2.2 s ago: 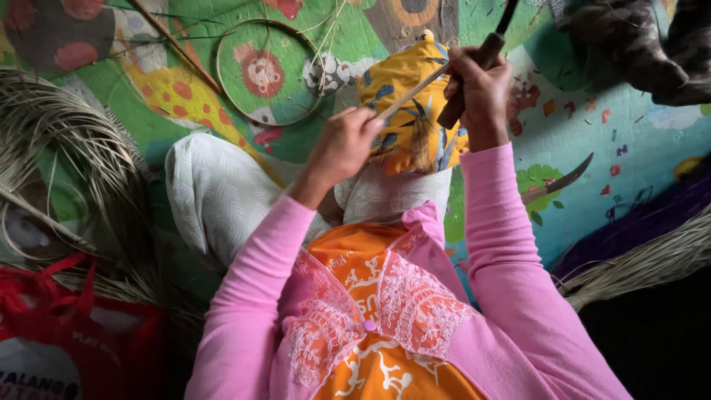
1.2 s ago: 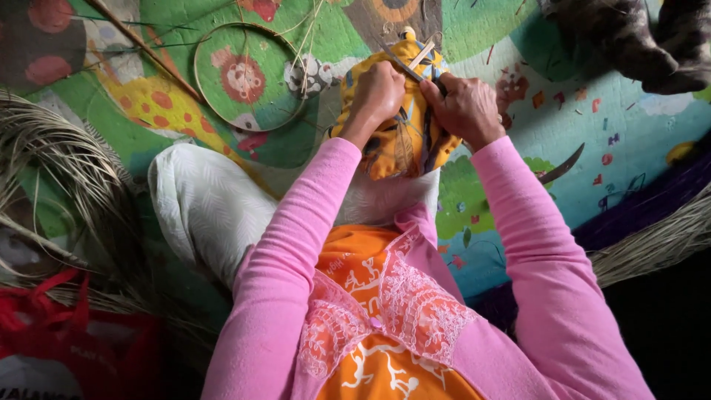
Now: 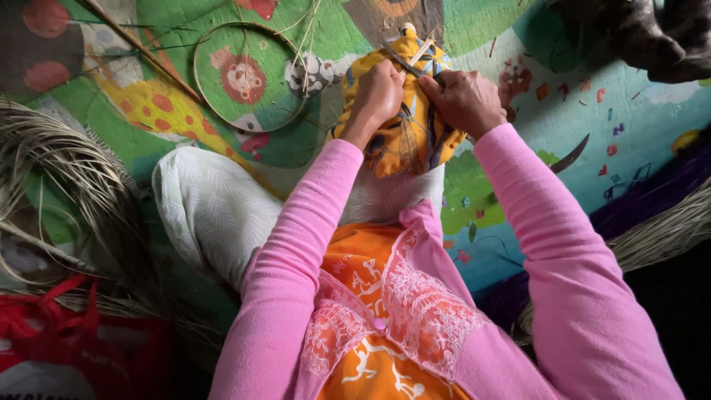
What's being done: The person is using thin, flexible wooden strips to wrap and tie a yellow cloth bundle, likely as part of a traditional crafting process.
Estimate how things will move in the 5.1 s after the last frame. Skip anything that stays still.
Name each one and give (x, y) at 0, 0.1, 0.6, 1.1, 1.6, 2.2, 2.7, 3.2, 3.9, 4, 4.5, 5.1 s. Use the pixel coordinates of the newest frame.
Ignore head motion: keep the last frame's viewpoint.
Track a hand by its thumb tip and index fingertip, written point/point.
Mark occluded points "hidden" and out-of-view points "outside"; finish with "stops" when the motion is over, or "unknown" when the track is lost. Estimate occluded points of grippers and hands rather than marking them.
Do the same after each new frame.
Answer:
curved knife with dark wooden handle: (422, 76) (421, 74) (415, 78) (434, 67) (421, 79) (418, 79) (418, 81) (421, 74) (431, 83) (431, 85) (425, 77) (424, 76)
thin flat wooden strip: (393, 82) (392, 83) (373, 109) (347, 114) (393, 89) (392, 90) (387, 100) (359, 133) (380, 88) (374, 91) (391, 93) (391, 97)
left hand: (401, 71)/(395, 87) (400, 73)/(391, 89) (385, 96)/(379, 109) (357, 103)/(353, 109) (402, 77)/(400, 87) (398, 82)/(394, 93) (394, 91)/(392, 101) (369, 121)/(367, 123) (388, 75)/(386, 81) (381, 79)/(380, 82) (408, 76)/(406, 82) (399, 84)/(398, 95)
right hand: (421, 77)/(444, 97) (420, 76)/(444, 97) (413, 81)/(441, 98) (431, 68)/(450, 96) (426, 80)/(448, 99) (418, 81)/(445, 97) (416, 83)/(444, 98) (426, 73)/(444, 94) (436, 89)/(452, 100) (438, 92)/(452, 102) (428, 79)/(447, 99) (425, 79)/(447, 99)

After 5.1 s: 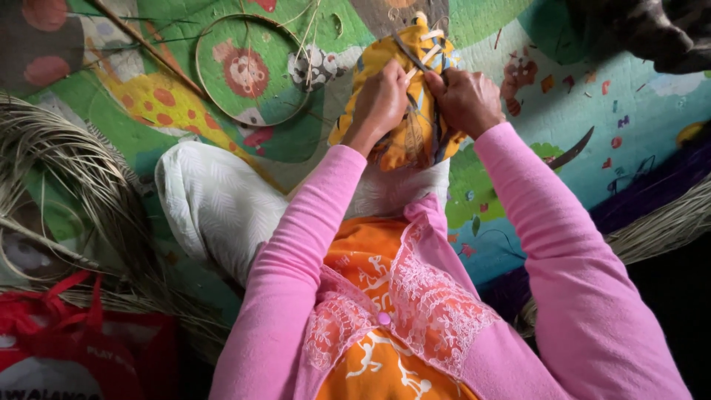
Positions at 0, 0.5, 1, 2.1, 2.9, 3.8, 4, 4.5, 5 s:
curved knife with dark wooden handle: (427, 70) (428, 65) (446, 67) (427, 83) (430, 81) (445, 74) (434, 80) (429, 82) (426, 79)
thin flat wooden strip: (393, 91) (343, 117) (350, 138) (377, 113) (352, 128) (351, 134) (377, 115) (386, 104) (370, 124)
left hand: (401, 78)/(400, 89) (355, 104)/(351, 108) (375, 119)/(371, 118) (402, 81)/(404, 88) (400, 83)/(397, 78) (376, 98)/(378, 100) (405, 86)/(404, 92) (408, 81)/(405, 84) (391, 97)/(389, 107)
right hand: (427, 72)/(449, 93) (433, 67)/(450, 95) (401, 87)/(410, 83) (429, 86)/(450, 106) (437, 87)/(456, 106) (443, 78)/(456, 105) (440, 87)/(456, 104) (432, 87)/(452, 107) (432, 82)/(448, 101)

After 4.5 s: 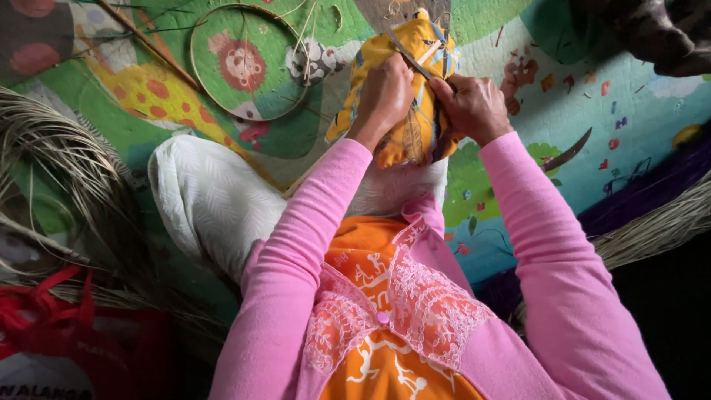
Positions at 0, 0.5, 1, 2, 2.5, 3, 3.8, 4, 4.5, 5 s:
curved knife with dark wooden handle: (430, 76) (428, 72) (430, 72) (426, 71) (437, 76) (429, 70) (483, 62) (469, 81) (474, 143) (474, 143)
thin flat wooden strip: (387, 97) (370, 117) (390, 92) (377, 105) (381, 92) (387, 85) (317, 115) (312, 123) (261, 188) (296, 194)
left hand: (409, 74)/(406, 77) (391, 90)/(390, 100) (405, 68)/(400, 84) (391, 86)/(385, 101) (396, 74)/(389, 87) (407, 67)/(404, 75) (330, 107)/(329, 110) (323, 109)/(323, 110) (327, 136)/(328, 138) (279, 131)/(279, 124)
right hand: (433, 80)/(453, 101) (433, 75)/(449, 95) (437, 78)/(452, 101) (429, 75)/(448, 93) (439, 79)/(453, 98) (434, 73)/(442, 90) (471, 71)/(475, 87) (463, 126)/(477, 111) (389, 108)/(389, 90) (346, 178)/(352, 173)

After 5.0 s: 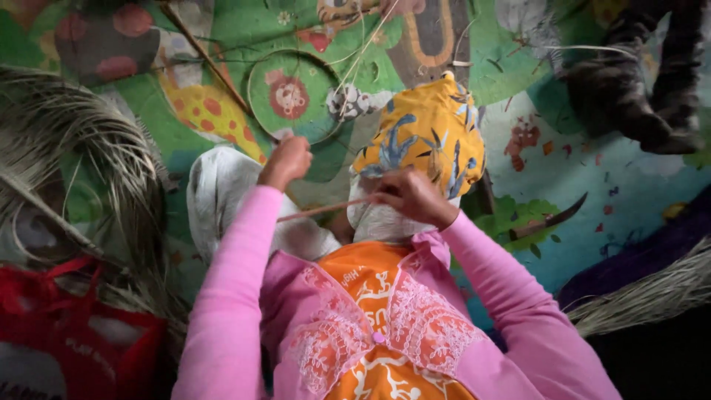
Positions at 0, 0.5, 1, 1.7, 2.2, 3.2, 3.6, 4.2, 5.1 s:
thin flat wooden strip: (322, 209) (335, 203) (341, 214) (343, 221) (336, 202) (297, 201) (267, 202) (266, 214) (310, 146)
round wooden hoop: (294, 98) (294, 98) (322, 11) (303, 84) stops
left hand: (310, 157)/(309, 152) (298, 139)/(298, 139) (282, 51)/(285, 58) (298, 126)/(299, 127) (372, 180)/(376, 184) (342, 167)/(343, 172) (337, 184)/(342, 181) (337, 199)/(338, 197) (322, 138)/(330, 140)
right hand: (370, 200)/(376, 197) (401, 180)/(396, 179) (400, 177)/(397, 182) (396, 175)/(399, 182) (383, 151)/(390, 161) (360, 159)/(359, 143) (353, 177)/(358, 176) (355, 196)/(354, 195) (332, 128)/(335, 126)

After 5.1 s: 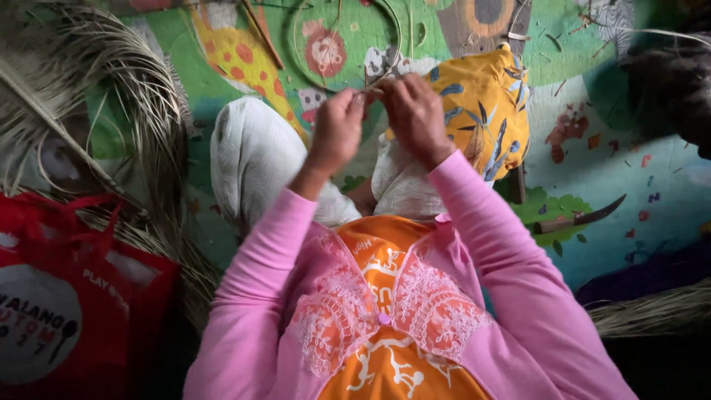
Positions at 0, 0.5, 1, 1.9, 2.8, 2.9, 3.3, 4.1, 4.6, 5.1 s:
curved knife with dark wooden handle: (519, 181) (519, 181) (519, 181) (519, 181) (521, 163) (521, 161) (521, 156) (487, 140) stops
thin flat wooden strip: (350, 109) (345, 176) (349, 177) (394, 121) (381, 117) (382, 117) (396, 123) (458, 128) (464, 125) (465, 124)
left hand: (364, 101)/(371, 104) (387, 114)/(399, 121) (388, 121)/(397, 117) (395, 126)/(405, 134) (372, 136)/(384, 134) (372, 135)/(384, 132) (387, 134)/(393, 133) (471, 132)/(471, 130) stops
right hand: (375, 91)/(379, 89) (405, 105)/(398, 89) (417, 99)/(418, 84) (391, 144)/(384, 145) (537, 124)/(552, 109) (540, 143)/(552, 128) (511, 160)/(525, 157) (488, 145)/(499, 158) stops

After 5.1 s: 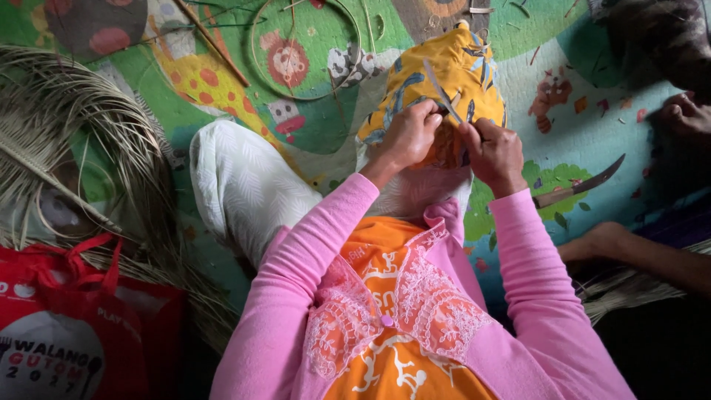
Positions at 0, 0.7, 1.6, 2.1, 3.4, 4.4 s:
curved knife with dark wooden handle: (461, 122) (451, 127) (459, 119) (519, 106) (459, 101) (459, 104)
thin flat wooden strip: (435, 112) (429, 121) (407, 153) (361, 175) (432, 104) (440, 105)
left hand: (441, 117)/(439, 120) (426, 127)/(426, 131) (409, 149)/(413, 148) (430, 141)/(430, 139) (442, 100)/(433, 107) (441, 99)/(432, 109)
right hand: (462, 124)/(477, 140) (449, 128)/(471, 142) (428, 122)/(432, 122) (489, 98)/(502, 96) (462, 105)/(475, 116) (462, 109)/(481, 126)

